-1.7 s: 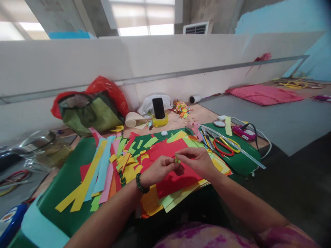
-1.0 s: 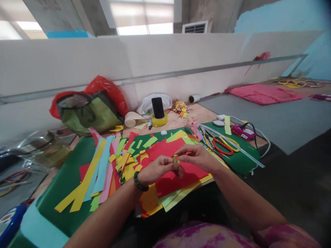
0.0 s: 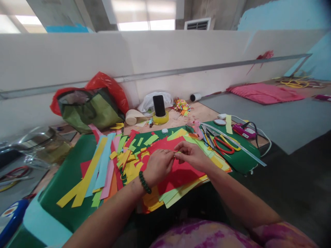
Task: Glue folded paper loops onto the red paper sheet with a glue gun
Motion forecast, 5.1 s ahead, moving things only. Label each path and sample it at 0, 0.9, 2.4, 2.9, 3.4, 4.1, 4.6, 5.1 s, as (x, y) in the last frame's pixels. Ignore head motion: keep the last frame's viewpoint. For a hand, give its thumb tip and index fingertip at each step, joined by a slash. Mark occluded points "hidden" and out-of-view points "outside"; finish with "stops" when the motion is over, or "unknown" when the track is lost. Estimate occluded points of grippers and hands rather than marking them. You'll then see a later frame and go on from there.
small green paper loop: (175, 154) (180, 156) (179, 152) (180, 153) (180, 150) (177, 145) stops
left hand: (173, 159)/(177, 158) (180, 158)/(178, 164) (180, 156)/(177, 162) (182, 157)/(179, 164) (182, 156)/(179, 162) (178, 151)/(178, 157) stops
right hand: (172, 155)/(176, 151) (182, 160)/(177, 158) (181, 151)/(182, 149) (180, 147)/(177, 145) (183, 143)/(178, 135) (182, 142)/(184, 146) (182, 145)/(181, 146) (187, 139)/(181, 140)

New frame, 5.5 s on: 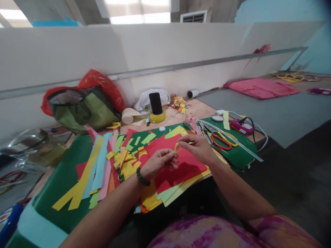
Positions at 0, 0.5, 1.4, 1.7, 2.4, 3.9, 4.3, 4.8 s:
left hand: (176, 153)/(175, 158) (175, 150)/(173, 156) (168, 156)/(173, 151) (168, 155)/(173, 151) (170, 159)/(175, 154) stops
right hand: (178, 142)/(176, 144) (184, 137)/(182, 140) (180, 146)/(181, 148) (184, 145)/(183, 148) (182, 150)/(183, 148) (184, 148)/(185, 145) (181, 149)/(185, 146) (182, 144)/(184, 143)

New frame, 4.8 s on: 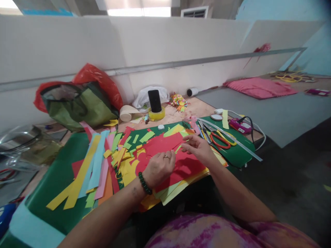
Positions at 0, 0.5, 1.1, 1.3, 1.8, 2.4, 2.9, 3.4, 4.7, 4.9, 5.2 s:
small green paper loop: (178, 149) (179, 147) (179, 145) (178, 147) (170, 154) (172, 155) (170, 159) stops
pink hot glue gun: (194, 123) (194, 123) (194, 123) (194, 123) (194, 123) (194, 123) (194, 123) (194, 122) (178, 155) stops
left hand: (168, 158)/(173, 152) (173, 153)/(175, 156) (178, 152)/(178, 158) (180, 156)/(179, 158) (177, 158)/(173, 152) (175, 152)/(171, 154) (168, 157)/(169, 160) (164, 158)/(164, 160) stops
right hand: (181, 143)/(183, 141) (184, 147)/(182, 137) (175, 151)/(176, 141) (176, 151)/(175, 140) (174, 162)/(164, 138) (173, 155)/(168, 138) (197, 138)/(202, 141) (189, 130)/(194, 125) (183, 162)/(196, 164) stops

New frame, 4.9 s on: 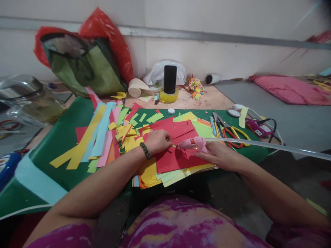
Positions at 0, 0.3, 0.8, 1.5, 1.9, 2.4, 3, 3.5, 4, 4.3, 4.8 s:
small green paper loop: (174, 145) (174, 145) (173, 142) (179, 127) (181, 130) (184, 131) (185, 138) stops
pink hot glue gun: (194, 144) (195, 143) (221, 125) (206, 120) (210, 121) (215, 122) stops
left hand: (171, 142)/(169, 145) (171, 142)/(169, 145) (173, 141)/(170, 144) (181, 125)/(172, 129) (183, 128)/(175, 131) (185, 129)/(177, 132) (187, 135)/(180, 137) (190, 138)/(182, 140) (190, 139)/(184, 143) (190, 136)/(182, 140) (189, 137)/(183, 141)
right hand: (193, 152)/(208, 156) (192, 151)/(205, 156) (210, 132)/(213, 142) (203, 132)/(209, 134) (208, 133)/(210, 136) (187, 145)/(188, 145) (190, 138)/(191, 143) (188, 139)/(195, 141) (188, 138)/(193, 137) (188, 140)/(192, 135) (189, 140)/(196, 135)

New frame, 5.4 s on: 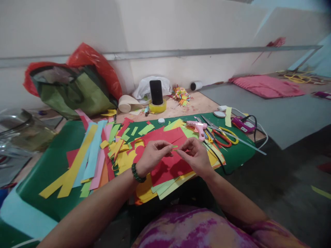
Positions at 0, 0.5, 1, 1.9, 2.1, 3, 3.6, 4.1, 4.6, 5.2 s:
left hand: (177, 146)/(173, 150) (176, 150)/(174, 154) (178, 151)/(176, 155) (175, 140)/(175, 151) (174, 137)/(174, 149) (180, 155)/(175, 154) (129, 129)/(127, 129) (122, 122)/(120, 125) (125, 120)/(125, 128) (124, 116)/(128, 124)
right hand: (175, 149)/(184, 149) (176, 149)/(185, 148) (176, 152)/(184, 148) (177, 148)/(185, 143) (178, 149)/(186, 144) (175, 151)/(181, 145) (174, 154)/(175, 152) (172, 156)/(173, 156) (175, 157)/(177, 158) (137, 126)/(132, 124)

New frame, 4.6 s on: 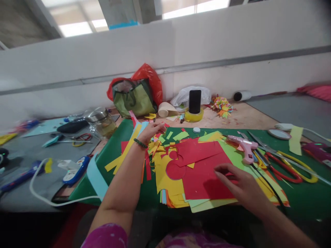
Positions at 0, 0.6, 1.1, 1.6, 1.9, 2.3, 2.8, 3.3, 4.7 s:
left hand: (166, 122)/(165, 129) (167, 119)/(168, 126) (155, 115)/(156, 119) (135, 106)/(140, 110) (118, 105)/(129, 106) (142, 108)/(147, 114) (151, 113)/(153, 116) (151, 113)/(153, 116) (149, 109)/(150, 116)
right hand: (215, 170)/(215, 171) (175, 130)/(170, 127) (173, 133)/(172, 133) unknown

